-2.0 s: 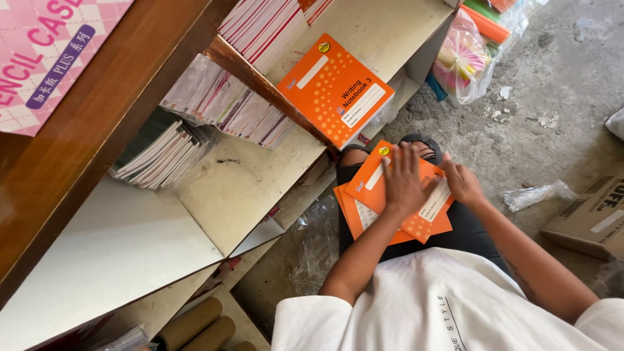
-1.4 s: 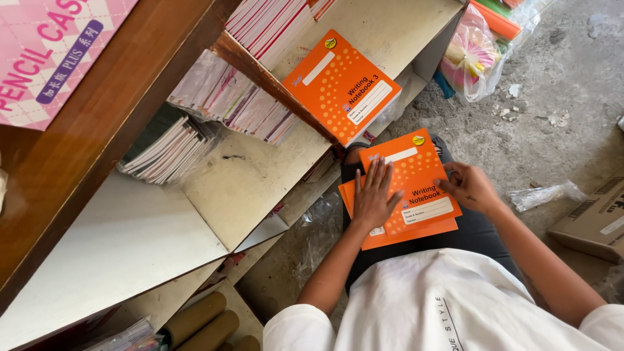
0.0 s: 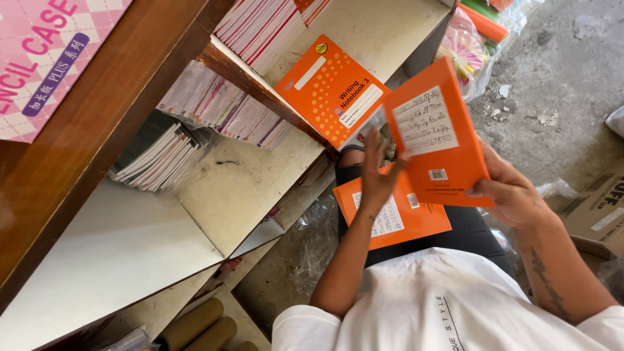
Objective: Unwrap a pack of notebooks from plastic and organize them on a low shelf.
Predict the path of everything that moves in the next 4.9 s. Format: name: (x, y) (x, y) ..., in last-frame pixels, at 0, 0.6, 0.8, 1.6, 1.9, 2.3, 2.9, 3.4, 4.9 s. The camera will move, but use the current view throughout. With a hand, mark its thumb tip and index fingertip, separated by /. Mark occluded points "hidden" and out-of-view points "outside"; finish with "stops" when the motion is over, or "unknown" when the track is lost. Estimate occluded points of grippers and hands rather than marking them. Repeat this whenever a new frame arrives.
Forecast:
orange writing notebook: (437, 135) (387, 126) (365, 113) (295, 87) (304, 93) (330, 96) stops
orange writing notebook: (394, 210) (394, 210) (394, 210) (394, 210) (394, 210) (394, 210) (397, 207) (432, 166) (453, 153)
left hand: (402, 162)/(384, 133) (350, 141)/(381, 130) (369, 148)/(379, 144) (358, 127)/(341, 100) (348, 122)/(339, 103) (399, 172)/(379, 137) (440, 236)/(422, 189) (430, 185)/(428, 188) (342, 198)/(393, 177)
right hand: (464, 196)/(448, 153) (409, 131)/(423, 100) (400, 119)/(409, 91) (357, 97)/(364, 72) (367, 95)/(372, 68) (410, 170)/(419, 146) (428, 172)/(429, 160) (472, 133)/(448, 132) (509, 142)/(502, 116)

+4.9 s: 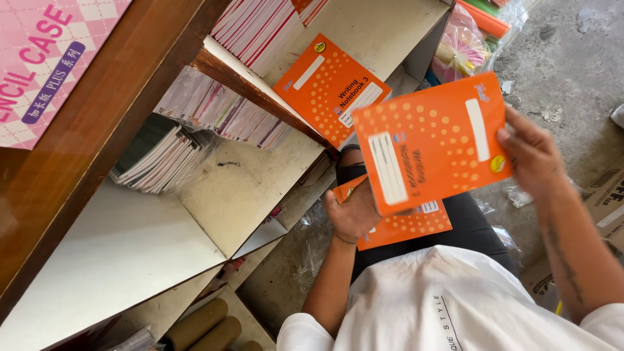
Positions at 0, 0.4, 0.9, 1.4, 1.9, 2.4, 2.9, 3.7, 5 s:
orange writing notebook: (434, 142) (442, 166) (361, 108) (305, 96) (292, 85) (298, 90) stops
orange writing notebook: (402, 220) (402, 220) (402, 220) (402, 220) (402, 220) (402, 220) (382, 194) (399, 179) (349, 87)
left hand: (335, 193)/(385, 172) (394, 197)/(404, 175) (353, 152)/(351, 137) (360, 145)/(332, 146) (347, 125)/(337, 105) (347, 123)/(338, 105) (409, 177)/(384, 141) (418, 167)/(397, 140) (376, 137)/(371, 113)
right hand: (501, 135)/(494, 109) (483, 99)/(467, 84) (413, 131)/(412, 97) (372, 103)/(371, 72) (361, 97)/(365, 65) (386, 139)/(394, 115) (405, 182)/(417, 149) (435, 190)/(430, 190) (398, 101)/(404, 68)

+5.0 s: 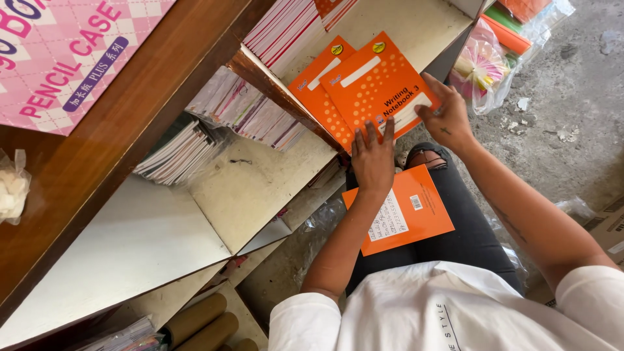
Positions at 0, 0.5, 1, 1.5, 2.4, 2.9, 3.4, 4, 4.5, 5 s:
orange writing notebook: (378, 90) (342, 87) (344, 87) (352, 88) stops
orange writing notebook: (402, 210) (402, 210) (402, 210) (402, 210) (402, 210) (402, 210) (406, 175) (448, 195) (437, 178) (429, 126)
left hand: (393, 142)/(390, 118) (363, 128)/(362, 108) (367, 119)/(365, 121) (365, 53)/(321, 45) (364, 57)/(318, 52) (435, 166)/(415, 134) (417, 189)/(395, 156) (421, 180)/(429, 168) (427, 151)/(402, 117) (428, 181)/(400, 146)
right hand: (419, 108)/(427, 75) (390, 95)/(388, 66) (387, 98)/(395, 77) (388, 99)/(400, 82) (380, 112)/(376, 111) (414, 201)/(410, 176) (428, 218)/(427, 198) (424, 145)/(421, 122) (474, 162)/(467, 134) (478, 117)/(497, 89)

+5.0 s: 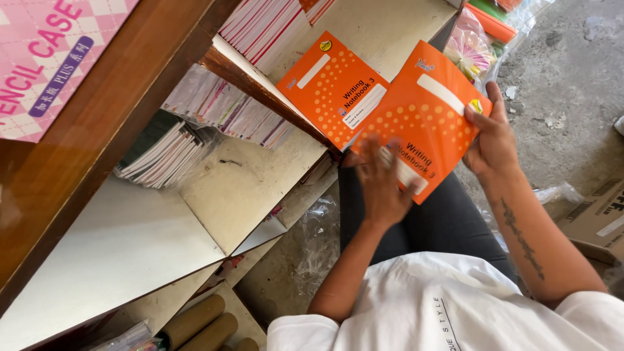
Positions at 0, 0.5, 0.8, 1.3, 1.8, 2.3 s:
orange writing notebook: (421, 122) (388, 112) (369, 106) (338, 96) (339, 91) (356, 95)
left hand: (422, 178)/(393, 143) (349, 153)/(348, 148) (366, 159)/(339, 148) (352, 149)/(330, 141) (336, 144)/(341, 143) (367, 141)/(358, 135)
right hand: (470, 111)/(488, 81) (422, 95)/(411, 75) (394, 105)/(387, 72) (359, 79)/(354, 56) (378, 91)/(382, 82) (406, 100)/(401, 96)

